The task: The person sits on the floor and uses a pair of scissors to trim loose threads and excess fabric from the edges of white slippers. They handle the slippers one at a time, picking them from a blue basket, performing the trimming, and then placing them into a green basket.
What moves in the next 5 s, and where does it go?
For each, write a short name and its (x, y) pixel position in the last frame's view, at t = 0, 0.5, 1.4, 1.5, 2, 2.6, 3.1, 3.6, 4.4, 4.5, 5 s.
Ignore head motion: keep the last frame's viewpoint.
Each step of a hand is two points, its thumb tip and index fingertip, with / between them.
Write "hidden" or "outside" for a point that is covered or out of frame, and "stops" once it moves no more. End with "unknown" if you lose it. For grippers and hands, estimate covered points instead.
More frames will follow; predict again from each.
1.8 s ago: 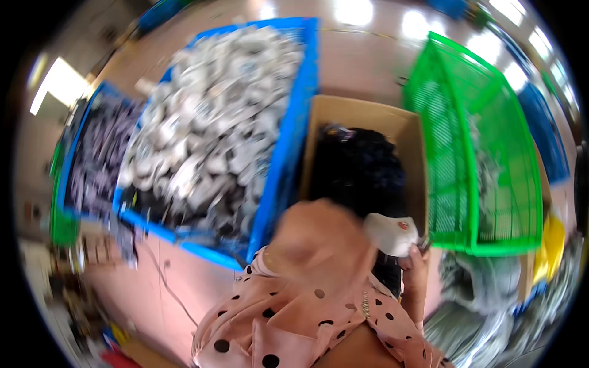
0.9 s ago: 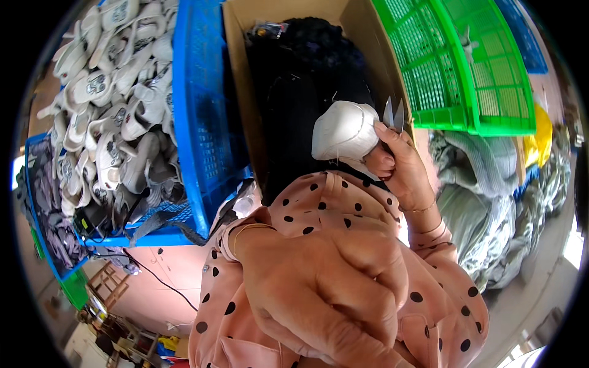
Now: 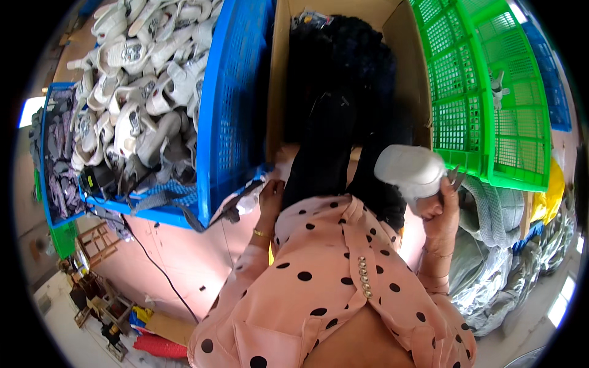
white slipper with train picture: (410, 170) (492, 157) (512, 129) (513, 127) (512, 118) (507, 121) (510, 137) (518, 124) (356, 182) stops
small metal thread scissors: (455, 180) hidden hidden hidden hidden hidden hidden hidden (387, 179) (386, 181) (384, 168)
right hand: (445, 175)/(438, 194) (521, 179)/(513, 176) (527, 139)/(523, 149) (526, 135)/(522, 147) (525, 127)/(522, 140) (521, 127)/(518, 142) (526, 147)/(522, 155) (534, 145)/(525, 158) (374, 179)/(377, 204) (374, 181)/(376, 206) (382, 176)/(390, 174)

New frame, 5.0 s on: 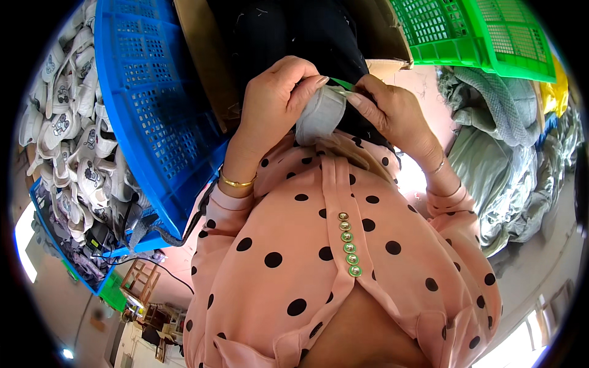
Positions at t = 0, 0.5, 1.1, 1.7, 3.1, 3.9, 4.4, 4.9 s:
white slipper with train picture: (321, 115) (316, 114) (324, 104) (317, 104) (324, 105) (329, 104) (332, 107) (321, 104)
small metal thread scissors: (350, 87) (335, 89) (346, 71) (344, 77) (345, 80) (346, 81) (333, 86) (318, 67)
left hand: (316, 79)/(312, 80) (317, 76)/(312, 75) (314, 103)/(310, 87) (283, 72)/(293, 77) (299, 115)/(299, 110) (313, 76)/(314, 99) (316, 78)/(316, 102) (295, 137)/(294, 105)
right hand: (348, 98)/(362, 92) (330, 97)/(359, 96) (328, 88)/(323, 66) (326, 87)/(329, 67) (331, 91)/(334, 71) (340, 93)/(351, 72) (336, 95)/(359, 81) (316, 76)/(339, 65)

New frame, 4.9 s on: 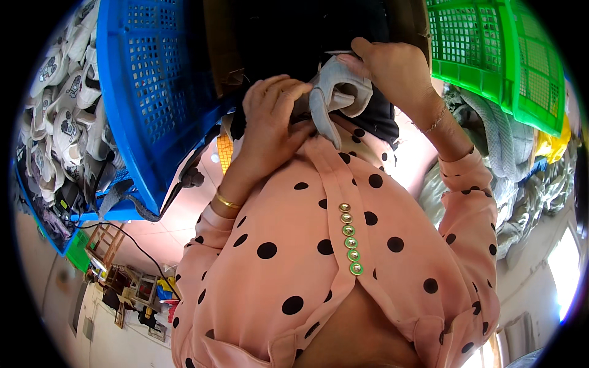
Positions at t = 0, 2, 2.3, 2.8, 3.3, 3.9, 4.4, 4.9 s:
white slipper with train picture: (339, 92) (328, 141) (327, 140) (326, 141) (327, 141) (325, 141) (325, 141) (327, 146)
small metal thread scissors: (346, 53) (355, 112) (353, 113) (352, 113) (351, 113) (350, 113) (348, 110) (347, 124)
left hand: (301, 119)/(312, 86) (320, 89)/(323, 105) (320, 89)/(325, 105) (318, 89)/(323, 105) (319, 89)/(324, 105) (315, 87)/(322, 103) (317, 87)/(325, 101) (323, 85)/(332, 99)
right hand: (342, 61)/(367, 57) (349, 125)/(381, 120) (347, 125)/(381, 121) (346, 125)/(379, 122) (342, 124)/(376, 120) (346, 124)/(380, 119) (344, 122)/(375, 115) (339, 123)/(340, 108)

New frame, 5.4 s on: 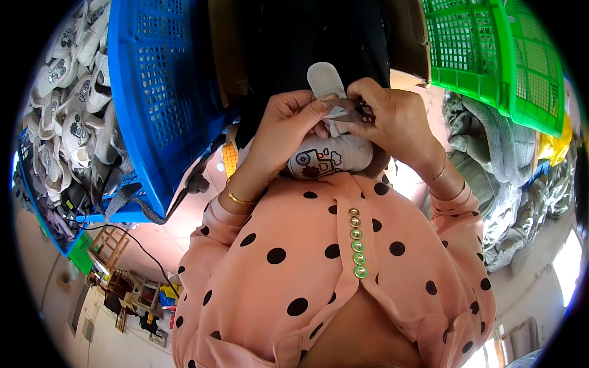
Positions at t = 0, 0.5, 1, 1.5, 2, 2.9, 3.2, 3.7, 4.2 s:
white slipper with train picture: (333, 147) (346, 145) (347, 148) (347, 150) (350, 151) (350, 130) (352, 127) (343, 122) (341, 121)
small metal thread scissors: (352, 110) (378, 92) (372, 96) (371, 102) (379, 100) (381, 72) (376, 75) (376, 63) (373, 70)
left hand: (330, 99)/(335, 112) (339, 105)/(345, 102) (343, 112)/(349, 105) (341, 115)/(349, 112) (348, 119)/(356, 114) (347, 90)/(344, 74) (345, 78)/(347, 65) (325, 55)/(335, 58) (338, 75)/(339, 72)
right hand: (355, 107)/(361, 89) (363, 111)/(390, 92) (368, 108)/(402, 100) (368, 114)/(401, 106) (360, 109)/(377, 88) (362, 81)/(364, 92) (356, 82)/(363, 91) (359, 70)/(357, 76) (359, 83)/(387, 75)

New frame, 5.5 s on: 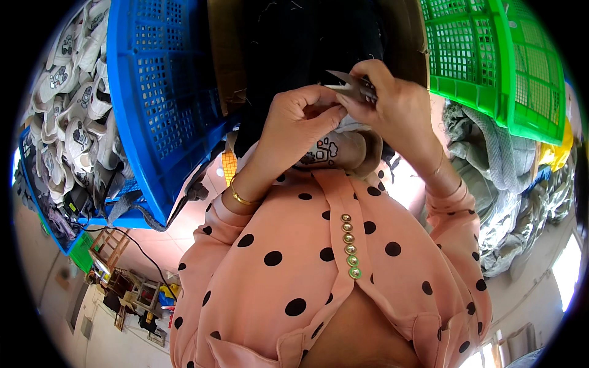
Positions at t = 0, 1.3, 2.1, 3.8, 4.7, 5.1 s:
white slipper with train picture: (339, 145) (346, 113) (339, 123) hidden (329, 153) (331, 149)
small metal thread scissors: (354, 87) (402, 42) (379, 68) (360, 107) (356, 107) (378, 85)
left hand: (345, 107)/(347, 96) (344, 78)/(347, 64) (337, 82)/(343, 68) unknown
right hand: (348, 84)/(368, 66) (369, 52)/(369, 59) (373, 83)/(410, 77) (358, 120)/(394, 111) (353, 120)/(389, 112) (363, 105)/(375, 95)

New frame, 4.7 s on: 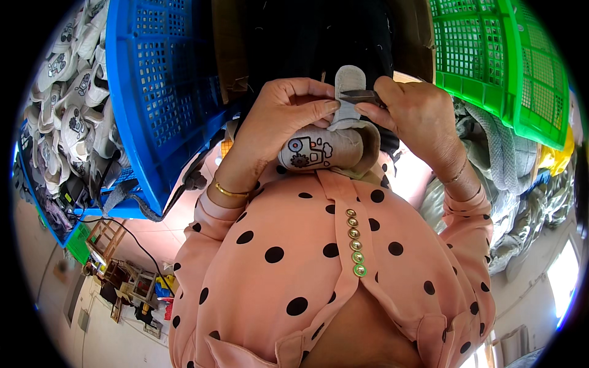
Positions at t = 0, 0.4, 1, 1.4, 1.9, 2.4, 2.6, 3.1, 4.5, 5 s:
white slipper with train picture: (333, 143) (335, 139) (341, 119) (336, 112) (338, 113) (342, 118) (336, 117) (341, 114) (345, 11) (370, 120)
small metal thread scissors: (363, 97) (386, 76) (376, 59) (369, 70) (356, 72) (366, 81) (366, 78) (370, 81) (393, 22) (421, 42)
left hand: (336, 104)/(336, 95) (338, 102)/(341, 89) (343, 75)/(339, 70) (334, 67)/(333, 71) (332, 68)/(331, 69) (334, 106)/(338, 95) (313, 77)/(311, 72) (339, 90)/(337, 69) (353, 53)/(351, 42) (373, 86)/(368, 78)
right hand: (359, 110)/(396, 103) (370, 94)/(383, 85) (359, 67)/(358, 74) (360, 80)/(387, 71) (354, 81)/(381, 75) (347, 83)/(354, 86) (347, 81)/(352, 87) (349, 80)/(353, 87) (336, 59)/(377, 3) (389, 43)/(383, 32)

